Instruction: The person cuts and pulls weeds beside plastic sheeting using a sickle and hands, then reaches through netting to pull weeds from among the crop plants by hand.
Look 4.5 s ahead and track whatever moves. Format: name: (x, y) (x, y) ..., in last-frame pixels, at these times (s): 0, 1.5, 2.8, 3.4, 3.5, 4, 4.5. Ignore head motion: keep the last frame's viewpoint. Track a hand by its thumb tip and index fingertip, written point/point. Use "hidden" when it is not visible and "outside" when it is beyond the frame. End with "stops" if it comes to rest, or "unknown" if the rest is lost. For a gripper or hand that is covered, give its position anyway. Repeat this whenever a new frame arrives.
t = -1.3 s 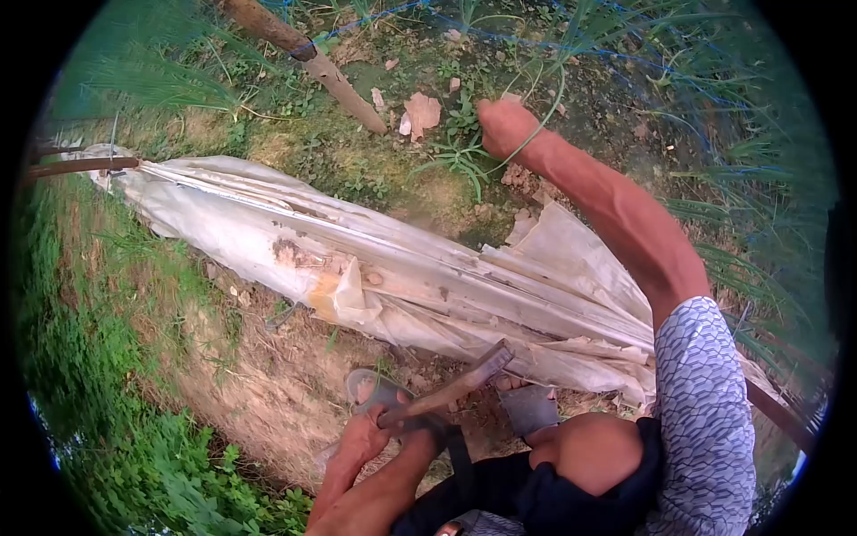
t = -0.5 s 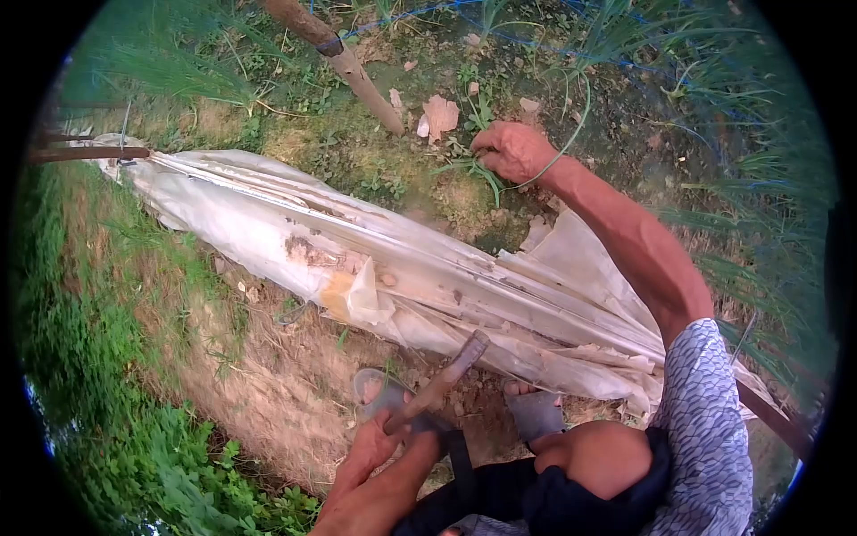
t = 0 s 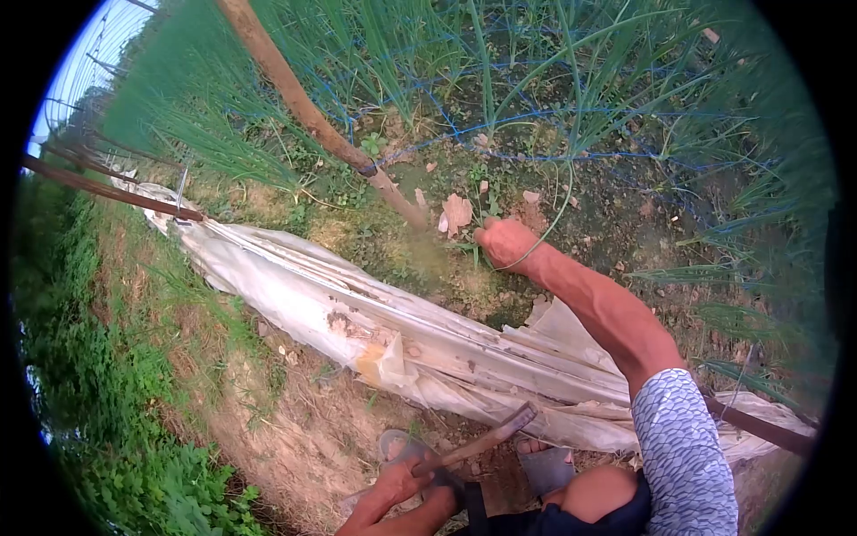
wooden-handled sickle: (471, 448) (466, 443) (446, 442) (429, 443) (416, 439) (365, 425) (373, 425)
bunch of long-leaved weeds: (471, 244) (468, 238) (425, 256) (404, 261) (410, 259) (610, 438) (612, 450)
left hand: (429, 479)/(424, 466) (427, 475)/(419, 468) (426, 477)/(419, 470) (418, 479)/(413, 470) (407, 480)/(402, 473) (363, 463)/(359, 464) (369, 463)/(365, 461)
right hand: (490, 247)/(490, 243) (494, 244)/(497, 241) (424, 260)/(429, 254) (412, 260)/(419, 257) (416, 256)/(425, 255) (561, 419)/(565, 408) (417, 268)/(419, 268)

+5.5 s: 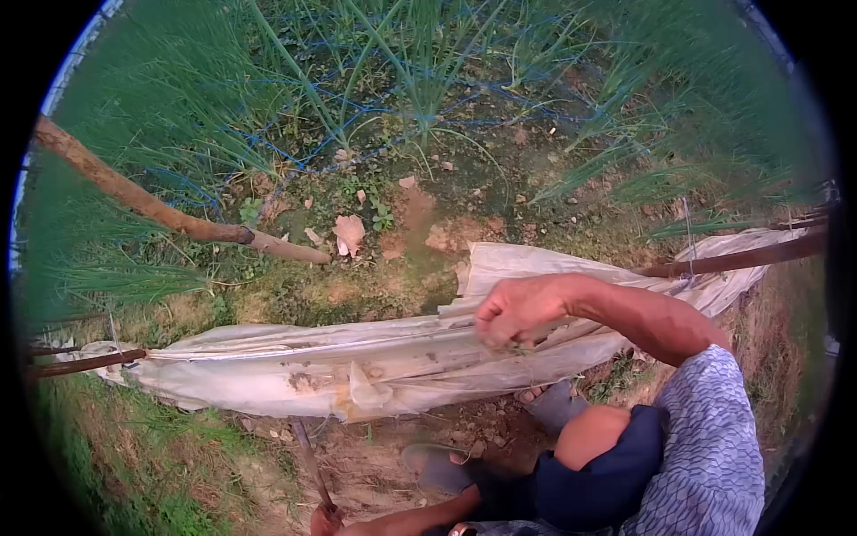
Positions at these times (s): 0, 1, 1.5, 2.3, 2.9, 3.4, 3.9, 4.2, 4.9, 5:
wooden-handled sickle: (311, 464) (321, 488) stops
left hand: (340, 504)/(336, 510) (100, 157)/(124, 181) (104, 158)/(134, 171) (106, 157)/(125, 182) (105, 155)/(127, 194) (102, 152)/(128, 185) (107, 142)/(132, 167) (103, 144)/(129, 178) stops
right hand: (494, 350)/(497, 349) (573, 449)/(558, 441) outside/(554, 531) (522, 322)/(513, 317) (482, 125)/(478, 121) (432, 66)/(432, 60) (434, 74)/(433, 72) stops

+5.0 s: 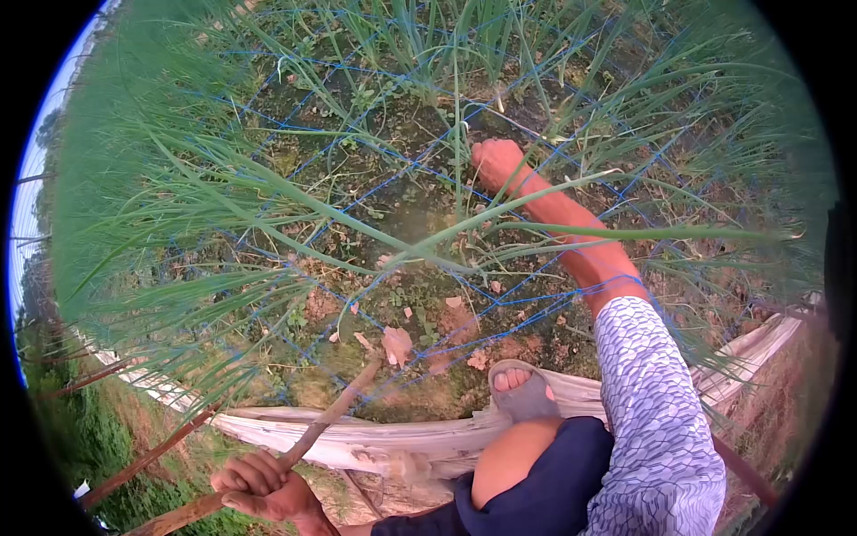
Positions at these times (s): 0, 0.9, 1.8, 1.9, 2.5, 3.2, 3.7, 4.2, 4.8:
handful of leafy weeds: (478, 172) (479, 180) (513, 187) (505, 215) hidden hidden hidden hidden hidden
handful of small weeds: hidden hidden hidden hidden (416, 371) (416, 371) (416, 371) (361, 355) (373, 357)
right hand: (483, 163)/(487, 159) (481, 166)/(484, 166) (512, 166)/(520, 175) (518, 188)/(524, 195) (591, 403)/(596, 401) (428, 267)/(427, 254) (427, 284)/(426, 278) (414, 305)/(415, 303) (427, 310)/(437, 303)

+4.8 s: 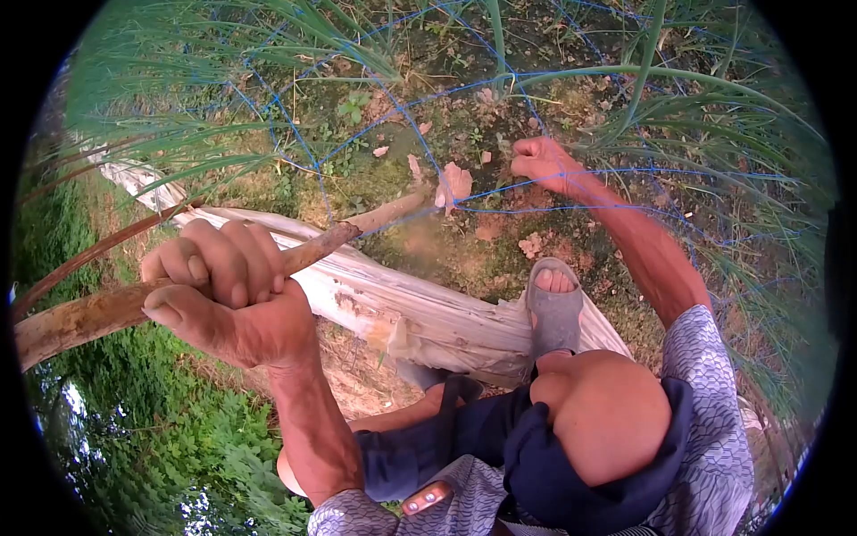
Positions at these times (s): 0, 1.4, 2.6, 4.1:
right hand: (516, 164)/(525, 164) (445, 154)/(442, 146) (533, 150)/(534, 144) (462, 68)/(466, 64)

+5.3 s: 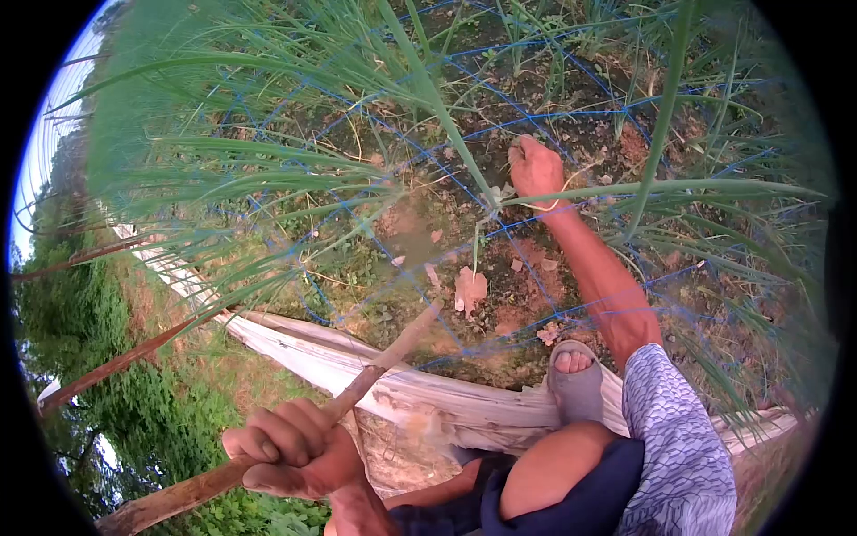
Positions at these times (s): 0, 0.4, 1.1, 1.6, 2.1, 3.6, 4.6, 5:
right hand: (512, 149)/(515, 140) (538, 149)/(541, 145) (625, 404)/(629, 398) unknown

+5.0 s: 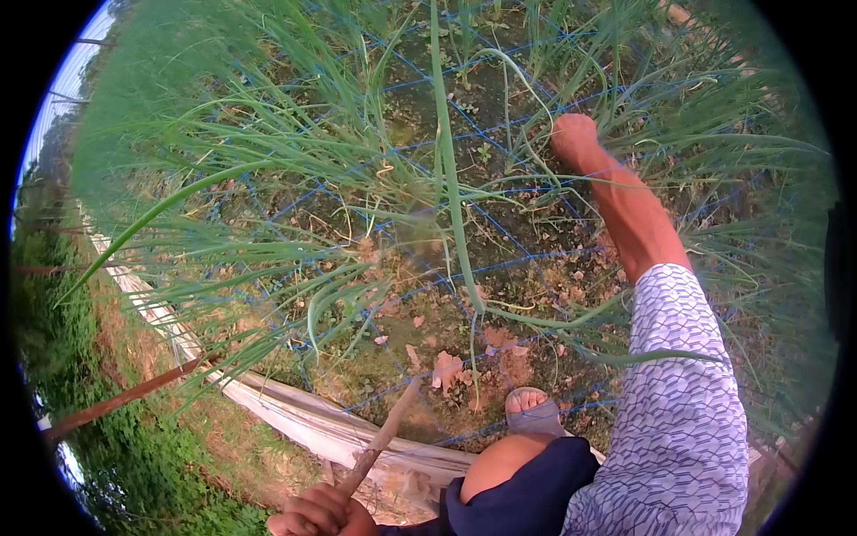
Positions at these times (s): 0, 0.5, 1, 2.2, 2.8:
handful of leafy weeds: hidden hidden (521, 140) (648, 209) hidden
right hand: (560, 139)/(561, 138) (475, 153)/(497, 151) (521, 132)/(525, 129) (657, 170)/(651, 170) unknown

